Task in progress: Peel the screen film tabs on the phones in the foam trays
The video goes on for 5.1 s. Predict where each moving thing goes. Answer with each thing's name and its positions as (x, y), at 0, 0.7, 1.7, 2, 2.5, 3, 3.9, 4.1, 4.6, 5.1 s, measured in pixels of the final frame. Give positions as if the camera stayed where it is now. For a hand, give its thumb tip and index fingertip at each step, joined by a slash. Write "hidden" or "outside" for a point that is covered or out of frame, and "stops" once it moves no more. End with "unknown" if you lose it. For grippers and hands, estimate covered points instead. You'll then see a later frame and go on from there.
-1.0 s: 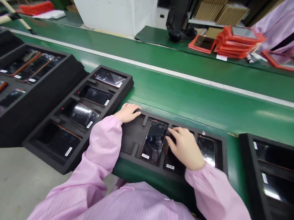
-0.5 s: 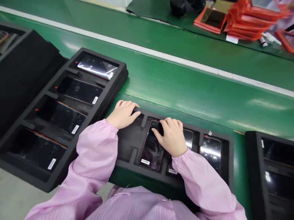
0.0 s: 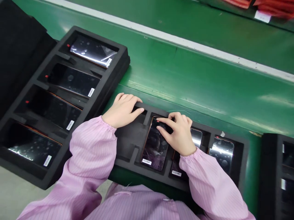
orange-edged phone with clear film: (156, 145) (156, 145) (156, 145) (156, 145) (156, 145) (156, 145) (156, 145) (156, 145) (158, 146) (172, 158)
left hand: (143, 108)/(141, 103) (143, 109)/(142, 104) (149, 124)/(159, 107) (155, 124)/(158, 109) (152, 122)/(158, 109) (154, 114)/(157, 109) (157, 142)/(158, 123) (158, 141)/(157, 129) (159, 147)/(158, 131) (168, 169)/(174, 131)
right hand: (159, 125)/(158, 119) (158, 124)/(154, 115) (165, 129)/(164, 131) (171, 134)/(169, 138) (171, 133)/(170, 137) (170, 133)/(170, 137) (171, 135)/(172, 138) (173, 135)/(173, 139) (173, 134)/(172, 137) (189, 144)/(196, 151)

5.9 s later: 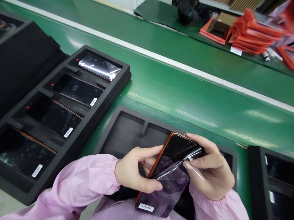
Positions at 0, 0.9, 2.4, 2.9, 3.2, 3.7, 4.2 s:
left hand: (162, 192)/(171, 146) (162, 190)/(173, 151) (163, 192)/(172, 147) (164, 191)/(170, 143) (163, 192)/(170, 144) (163, 193)/(172, 148) (162, 194)/(173, 154)
right hand: (183, 157)/(192, 166) (187, 162)/(194, 174) (181, 158)/(192, 165) (180, 155)/(191, 160) (179, 155)/(191, 160) (181, 157)/(192, 164) (180, 160)/(191, 167)

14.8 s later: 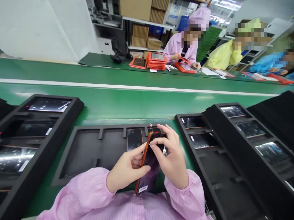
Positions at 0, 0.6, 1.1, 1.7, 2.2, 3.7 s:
orange-edged phone with clear film: (151, 163) (149, 167) (149, 175) (147, 178) (147, 176) (149, 177)
left hand: (151, 169)/(149, 142) (149, 176)/(152, 146) (148, 180)/(152, 148) (145, 184)/(153, 147) (146, 183)/(154, 149) (149, 180)/(154, 149)

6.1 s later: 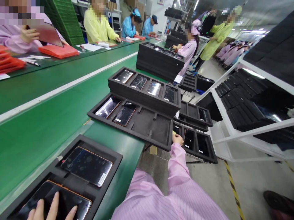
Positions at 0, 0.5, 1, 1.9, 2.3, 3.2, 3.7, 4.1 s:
orange-edged phone with clear film: (57, 205) (57, 205) (57, 205) (57, 205) (57, 205) (61, 204) outside outside
orange-edged phone with clear film: (87, 166) (87, 166) (87, 166) (85, 158) (75, 162) (85, 157) (88, 150) (70, 155)

